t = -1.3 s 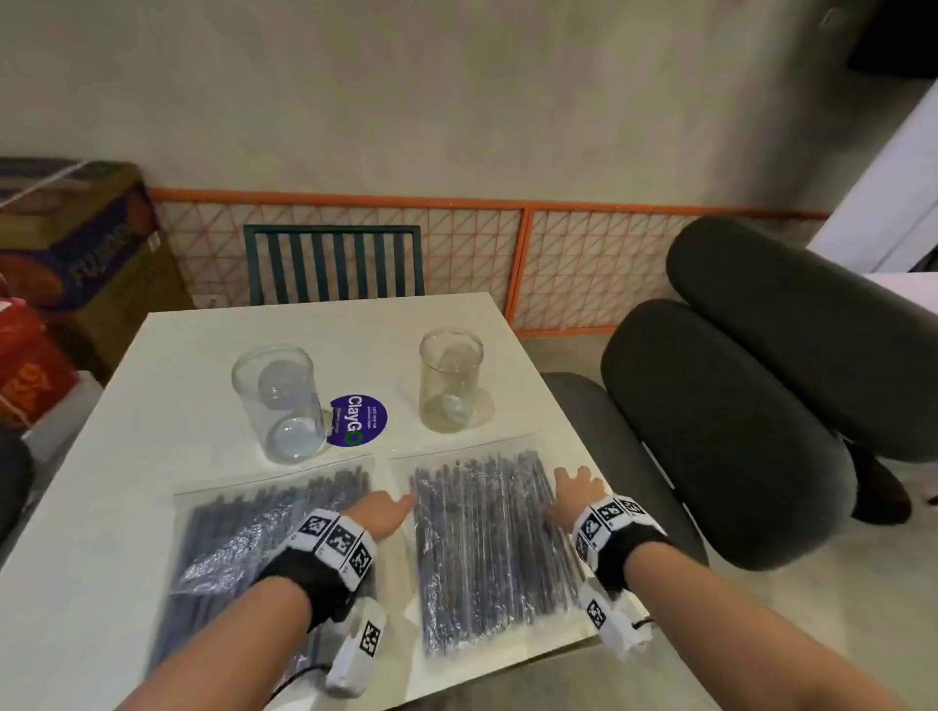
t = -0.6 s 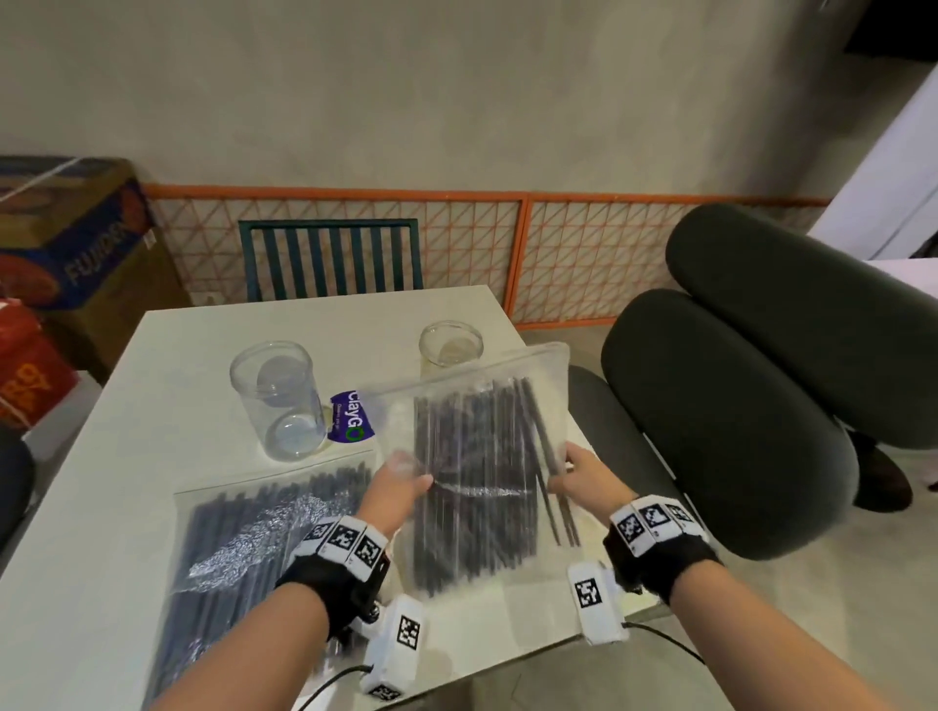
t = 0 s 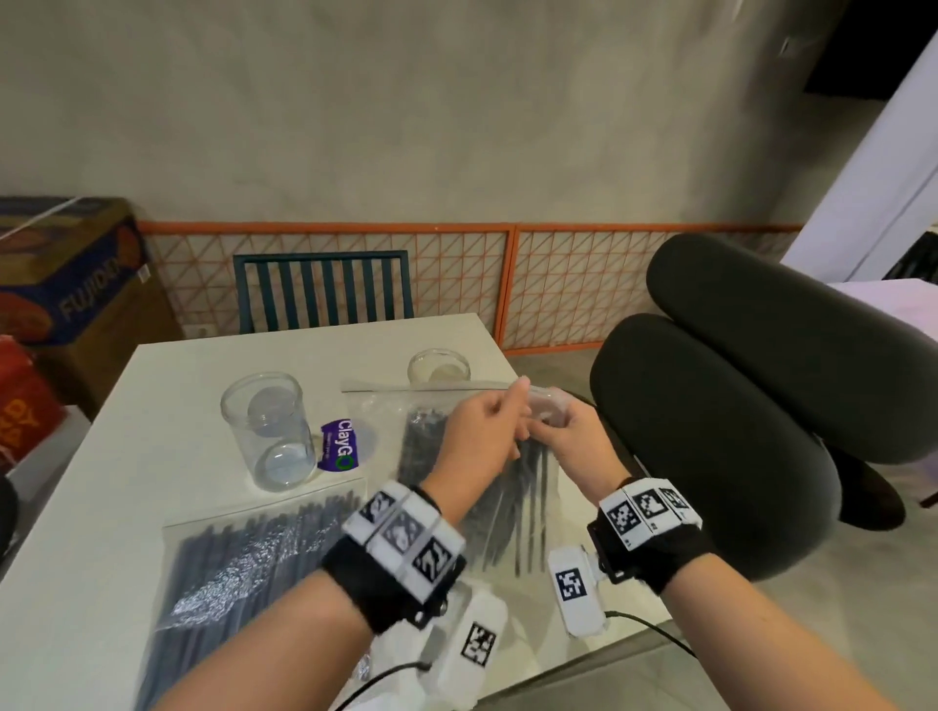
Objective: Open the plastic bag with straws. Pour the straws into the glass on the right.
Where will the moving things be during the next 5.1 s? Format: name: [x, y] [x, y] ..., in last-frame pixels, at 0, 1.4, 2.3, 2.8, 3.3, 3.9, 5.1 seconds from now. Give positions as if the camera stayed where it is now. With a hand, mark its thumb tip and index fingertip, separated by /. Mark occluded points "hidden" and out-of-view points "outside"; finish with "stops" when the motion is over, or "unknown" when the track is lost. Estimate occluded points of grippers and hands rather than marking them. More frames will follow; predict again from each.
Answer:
clear zip plastic bag: [440, 462] [422, 479] [474, 488] [474, 478] [466, 460] [445, 464] [471, 483]
bundle of black wrapped straws: [491, 498] [488, 503] [493, 503] [489, 496] [471, 481] [456, 491] [473, 473]
left hand: [525, 381]/[535, 414] [500, 401]/[519, 429] [496, 389]/[507, 420] [479, 406]/[489, 424] [442, 389]/[447, 407] [415, 375]/[407, 398] [425, 417]/[433, 435]
right hand: [516, 420]/[514, 406] [517, 398]/[512, 409] [505, 396]/[497, 402] [498, 384]/[487, 382] [486, 375]/[479, 385] [451, 382]/[449, 392] [525, 439]/[498, 433]

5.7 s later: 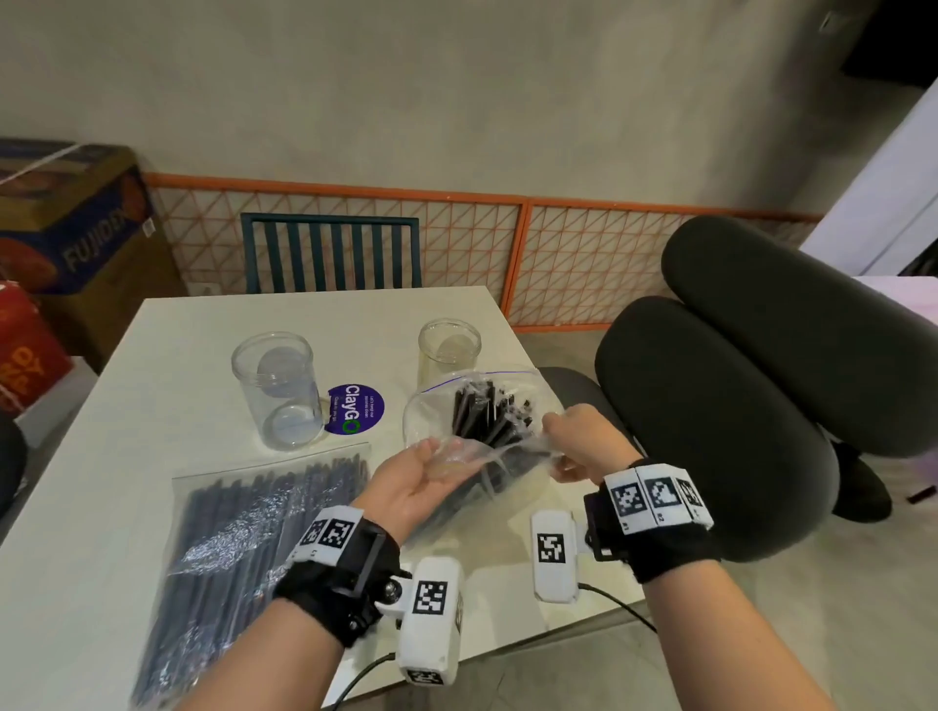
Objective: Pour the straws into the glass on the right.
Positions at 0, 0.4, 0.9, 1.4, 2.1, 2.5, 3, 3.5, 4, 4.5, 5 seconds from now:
clear zip plastic bag: [476, 454] [471, 484] [471, 473] [463, 491] [460, 483] [452, 427] [473, 240] [478, 194] [463, 250] [459, 248] [470, 192]
bundle of black wrapped straws: [481, 437] [476, 454] [476, 465] [467, 466] [439, 435] [477, 449] [486, 312] [463, 233] [452, 282] [450, 335] [450, 335]
left hand: [444, 448]/[451, 433] [431, 452]/[445, 460] [423, 436]/[422, 448] [425, 477]/[434, 471] [421, 502]/[437, 481] [434, 409]/[446, 437] [469, 257]/[489, 268] [455, 236]/[447, 188] [455, 286]/[437, 236] [454, 291]/[434, 235] [475, 235]/[439, 172]
right hand: [544, 421]/[545, 435] [532, 448]/[513, 450] [548, 407]/[511, 423] [501, 449]/[482, 459] [495, 460]/[480, 454] [501, 415]/[486, 429] [467, 248]/[493, 274] [472, 237]/[470, 226] [459, 283]/[464, 255] [467, 280]/[480, 231] [488, 220]/[520, 151]

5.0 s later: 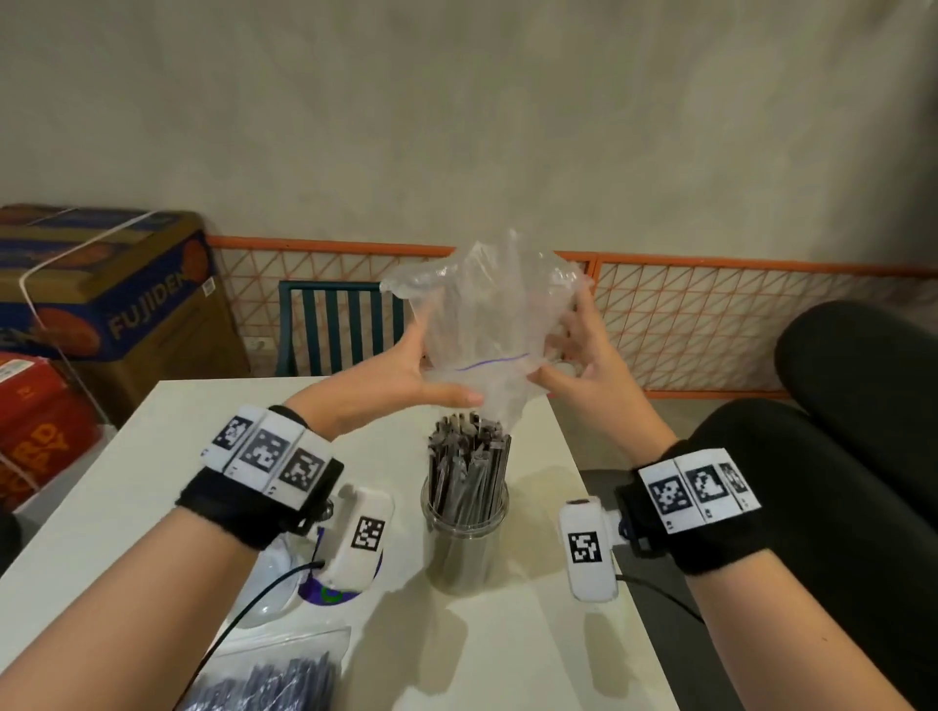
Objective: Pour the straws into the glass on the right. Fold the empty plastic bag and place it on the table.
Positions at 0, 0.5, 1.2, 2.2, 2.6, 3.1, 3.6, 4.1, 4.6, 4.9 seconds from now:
clear zip plastic bag: [487, 320] hidden hidden hidden outside outside hidden outside outside outside
left hand: [489, 391]/[448, 284] [407, 349]/[435, 382] [448, 648]/[459, 607] outside [360, 685]/outside [344, 616]/[428, 606] outside outside outside outside
right hand: [513, 364]/[567, 262] [558, 504]/[567, 470] [574, 462]/[565, 458] [729, 568]/[703, 602] [716, 585]/[666, 596] [716, 650]/[721, 678] [607, 651]/[612, 693] [641, 607]/[661, 670] outside outside

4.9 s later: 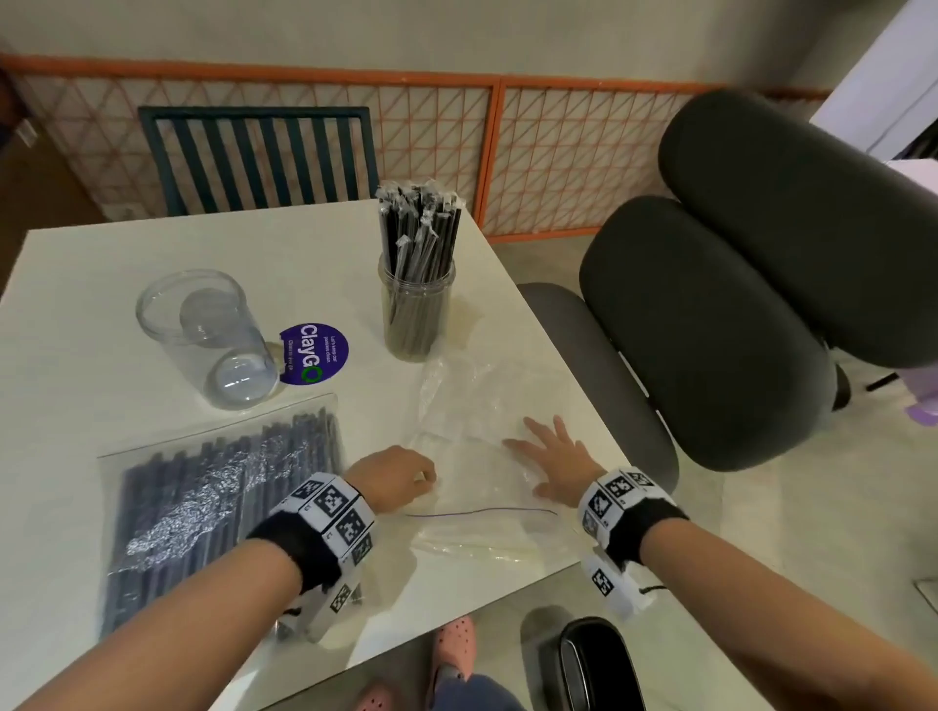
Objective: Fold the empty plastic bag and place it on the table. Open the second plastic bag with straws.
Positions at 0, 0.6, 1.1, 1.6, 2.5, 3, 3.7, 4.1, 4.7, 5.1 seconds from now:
clear zip plastic bag: [481, 457] [495, 440] [469, 443] [340, 555] stops
clear zip plastic bag: [213, 510] [213, 510] [213, 510] [252, 535] [182, 499] [60, 551] [83, 550] [99, 545] [133, 514] [178, 514]
bundle of black wrapped straws: [213, 513] [213, 513] [213, 513] [251, 541] [174, 518] [62, 569] [77, 570] [92, 562] [131, 539] [180, 538]
left hand: [431, 480]/[432, 477] [460, 535]/[459, 432] [463, 521]/[438, 433] [179, 514]/[97, 520] outside [190, 361]/[237, 396] [243, 410]/[250, 421] [244, 419]/[262, 437] [201, 419]/[231, 444] [134, 394]/[152, 418]
right hand: [534, 487]/[504, 439] [540, 497]/[502, 413] [515, 522]/[503, 441] [302, 486]/[355, 428] [260, 380]/[282, 343] [231, 371]/[220, 364] [267, 356]/[279, 374] [268, 352]/[265, 362] [259, 351]/[258, 362] [177, 374]/[185, 386]

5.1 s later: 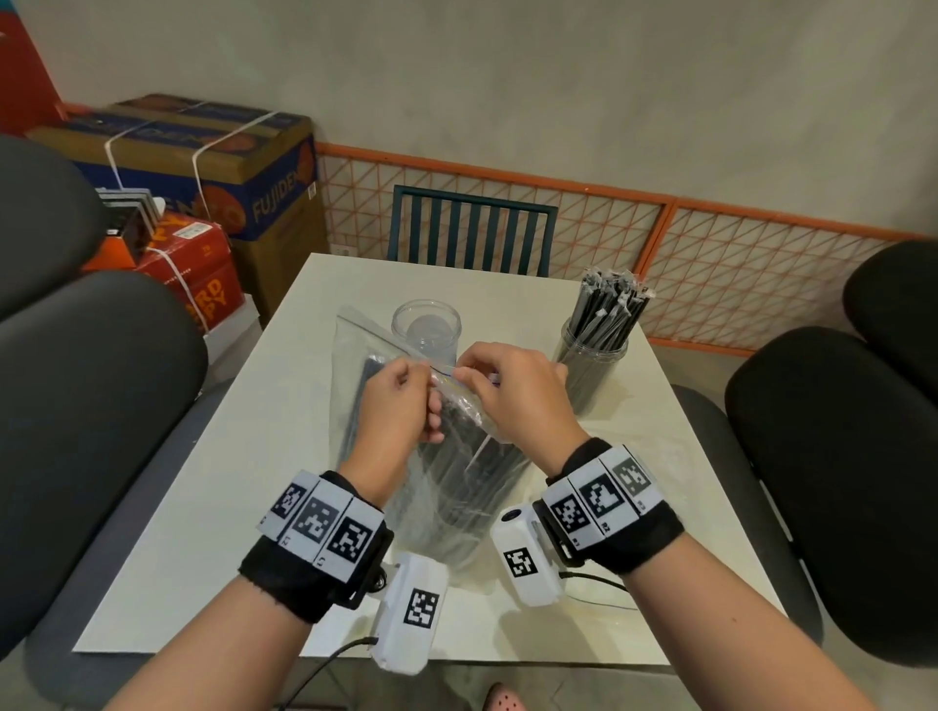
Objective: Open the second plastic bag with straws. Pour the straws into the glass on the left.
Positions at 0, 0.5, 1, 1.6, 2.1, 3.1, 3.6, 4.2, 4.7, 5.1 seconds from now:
clear zip plastic bag: [437, 452] [433, 461] [425, 465] [437, 477] [448, 459] [440, 439] [422, 466] [432, 471] [442, 475] [459, 422]
bundle of black wrapped straws: [440, 466] [437, 480] [426, 487] [437, 484] [452, 459] [446, 409] [425, 441] [431, 416] [450, 425] [429, 396]
left hand: [426, 365]/[439, 382] [411, 348]/[418, 378] [388, 365]/[383, 395] [419, 372]/[412, 380] [401, 363]/[394, 409] [365, 390]/[371, 406] [361, 440]/[379, 439] [385, 418]/[417, 440] [379, 409]/[369, 423] [377, 395]/[399, 403]
right hand: [459, 359]/[456, 369] [428, 354]/[425, 365] [435, 350]/[426, 354] [428, 356]/[425, 365] [524, 394]/[513, 396] [499, 409]/[495, 415] [472, 412]/[450, 407] [481, 427]/[472, 405] [478, 434]/[475, 443] [492, 366]/[472, 380]

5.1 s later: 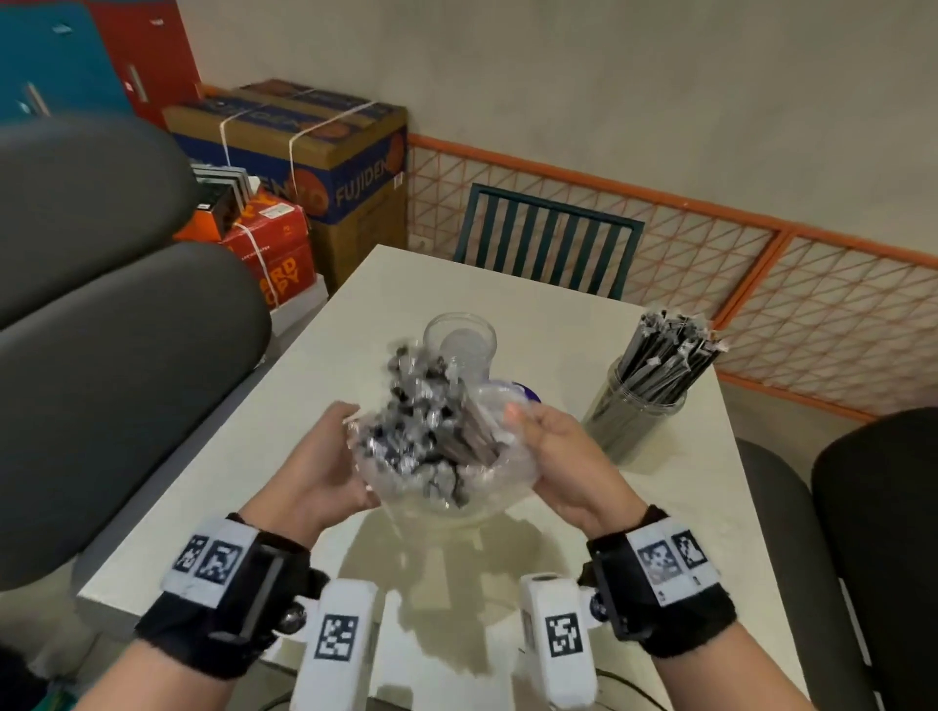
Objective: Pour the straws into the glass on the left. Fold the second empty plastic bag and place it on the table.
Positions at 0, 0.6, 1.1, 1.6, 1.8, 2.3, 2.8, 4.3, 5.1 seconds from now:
clear zip plastic bag: [451, 466] [427, 201] [449, 155] [464, 210] [463, 239] [468, 213] [467, 138] [774, 486] [749, 448]
bundle of black wrapped straws: [428, 428] [435, 291] [464, 210] [472, 255] [470, 279] [459, 341] stops
left hand: [378, 415]/[394, 431] [427, 209]/[436, 227] [463, 210]/[484, 201] [470, 237]/[458, 241] [468, 262]/[456, 269] [455, 239]/[445, 172] [455, 153]/[463, 159] [749, 447]/[761, 445] [696, 402]/[719, 409]
right hand: [502, 408]/[477, 421] [439, 202]/[472, 214] [452, 210]/[473, 151] [459, 259]/[482, 202] [456, 279]/[483, 235] [483, 277]/[520, 197] [538, 211]/[553, 173] [907, 395]/outside [871, 614]/[834, 596]

